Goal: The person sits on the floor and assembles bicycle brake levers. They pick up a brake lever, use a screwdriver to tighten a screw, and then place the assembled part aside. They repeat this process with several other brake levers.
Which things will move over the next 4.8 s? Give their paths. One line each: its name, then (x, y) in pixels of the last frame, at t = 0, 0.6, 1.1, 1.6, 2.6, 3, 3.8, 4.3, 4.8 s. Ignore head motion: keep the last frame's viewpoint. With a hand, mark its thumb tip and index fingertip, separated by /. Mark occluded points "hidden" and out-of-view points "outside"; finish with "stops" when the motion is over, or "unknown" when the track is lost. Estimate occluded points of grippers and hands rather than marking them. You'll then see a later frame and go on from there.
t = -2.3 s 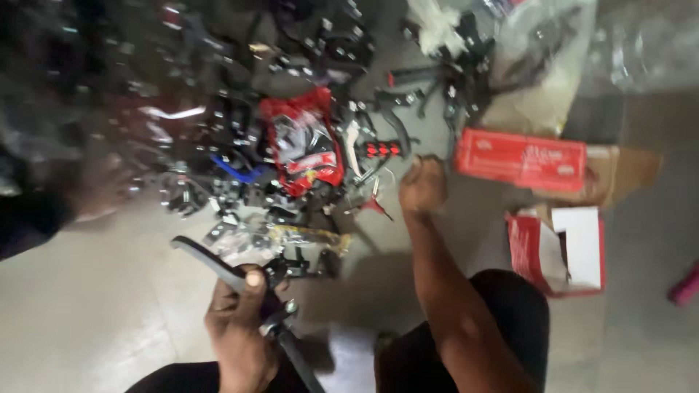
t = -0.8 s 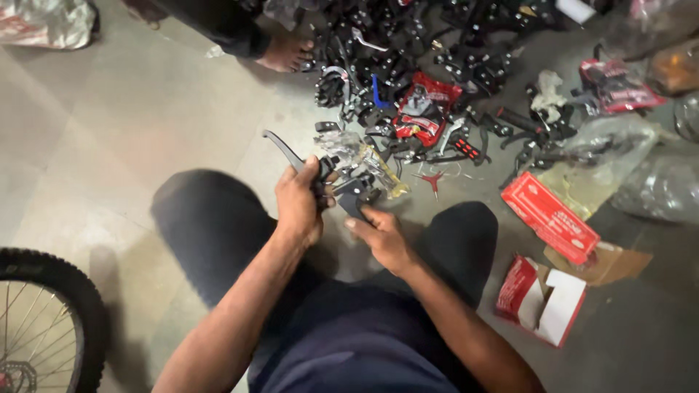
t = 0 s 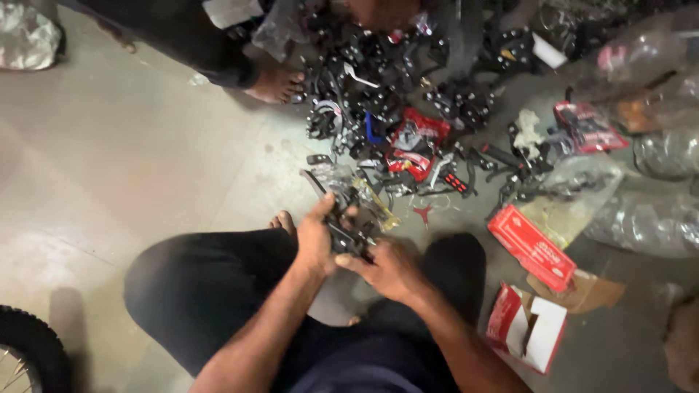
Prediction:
grey-bladed brake lever: (325, 196) (305, 205) (295, 207) (288, 174) (218, 188) (244, 166) (206, 200) (193, 198) (228, 180)
black brake lever: (347, 240) (334, 234) (324, 242) (321, 211) (262, 224) (285, 206) (251, 238) (242, 234) (268, 224)
blue brake lever: (372, 130) (375, 137) (378, 144) (413, 172) (365, 190) (362, 190) (331, 210) (308, 190) (308, 190)
left hand: (330, 196)/(343, 200) (311, 203)/(320, 208) (302, 207)/(311, 213) (297, 171)/(313, 176) (222, 181)/(241, 181) (247, 160)/(264, 163) (206, 199)/(228, 199) (194, 197)/(220, 198) (232, 177)/(250, 179)
right hand: (341, 261)/(350, 254) (350, 209)/(354, 217) (358, 135)/(372, 142) (399, 192)/(396, 186) (366, 204)/(358, 192) (363, 205)/(347, 180) (326, 219)/(330, 218) (347, 199)/(351, 204) (464, 188)/(461, 178)

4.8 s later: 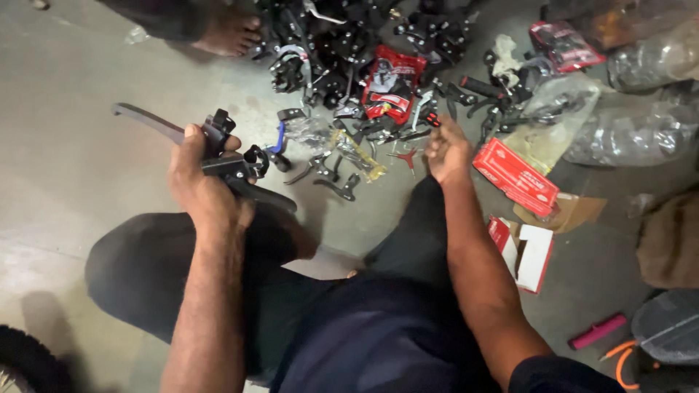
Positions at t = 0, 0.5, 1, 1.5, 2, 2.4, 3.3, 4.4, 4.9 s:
grey-bladed brake lever: (183, 134) (194, 124) (188, 131) (187, 132) (253, 140) (260, 148) (270, 137) (217, 127) (318, 147)
black brake lever: (240, 180) (250, 165) (246, 169) (247, 167) (298, 195) (297, 189) (301, 166) (256, 151) (332, 185)
left hand: (188, 129)/(210, 131) (197, 118)/(217, 120) (192, 125)/(209, 126) (193, 123)/(212, 124) (271, 145)/(277, 152) (277, 152)/(281, 164) (277, 132)/(287, 143) (228, 121)/(240, 131) (331, 159)/(333, 163)
right hand: (444, 121)/(440, 112) (345, 188)/(342, 187) (334, 193)/(329, 188) (416, 112)/(407, 105) (314, 192)/(307, 182) (309, 178)/(307, 178) (347, 134)/(329, 139) (371, 167)/(358, 172) (364, 148)/(337, 152)

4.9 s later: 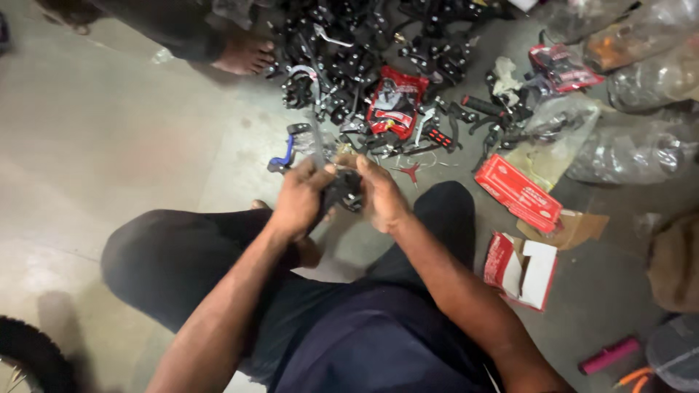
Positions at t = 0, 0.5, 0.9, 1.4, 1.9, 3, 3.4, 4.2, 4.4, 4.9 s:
grey-bladed brake lever: (321, 158) (340, 158) (336, 128) (330, 103) (331, 93) (347, 114) (355, 117) (356, 117) (351, 117) (369, 123)
black brake lever: (333, 194) (333, 202) (331, 172) (326, 151) hidden (345, 150) (351, 152) (351, 153) (349, 155) (353, 174)
left hand: (332, 169)/(335, 173) (299, 145)/(348, 169) (325, 138)/(335, 140) (313, 145)/(319, 144) (314, 145)/(317, 143) (326, 157)/(326, 157) (332, 171)/(330, 162) (338, 149)/(333, 143) (330, 136)/(328, 131) (332, 175)/(332, 139)
right hand: (364, 160)/(339, 163) (349, 158)/(339, 159) (337, 143)/(326, 133) (316, 71)/(303, 96) (309, 68)/(299, 92) (335, 87)/(325, 108) (341, 95)/(331, 115) (349, 90)/(335, 109) (359, 101)/(342, 120) (377, 117)/(364, 133)

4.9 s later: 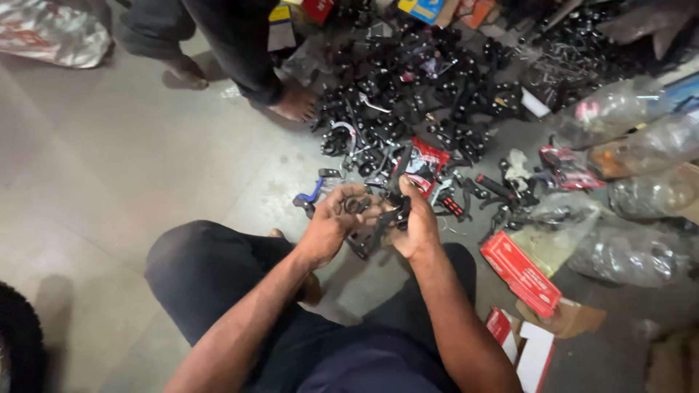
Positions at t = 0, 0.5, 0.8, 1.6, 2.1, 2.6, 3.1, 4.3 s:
grey-bladed brake lever: (399, 183) (396, 201) (399, 194) (393, 197) (379, 212) (374, 209) (381, 196) (409, 184)
black brake lever: (377, 224) (376, 225) (374, 230) (360, 236) (355, 242) (358, 242) (356, 224) (340, 210)
left hand: (358, 221)/(364, 190) (384, 233)/(385, 216) (384, 239)/(393, 218) (374, 212)/(375, 225) (372, 217)/(378, 223) (366, 217)/(373, 230) (367, 198)/(373, 211) (331, 184)/(350, 175)
right hand: (407, 180)/(393, 190) (403, 187)/(395, 191) (408, 186)/(398, 188) (400, 204)/(393, 201) (405, 200)/(384, 209) (404, 224)/(394, 213) (432, 196)/(414, 189) (448, 201)/(445, 184)

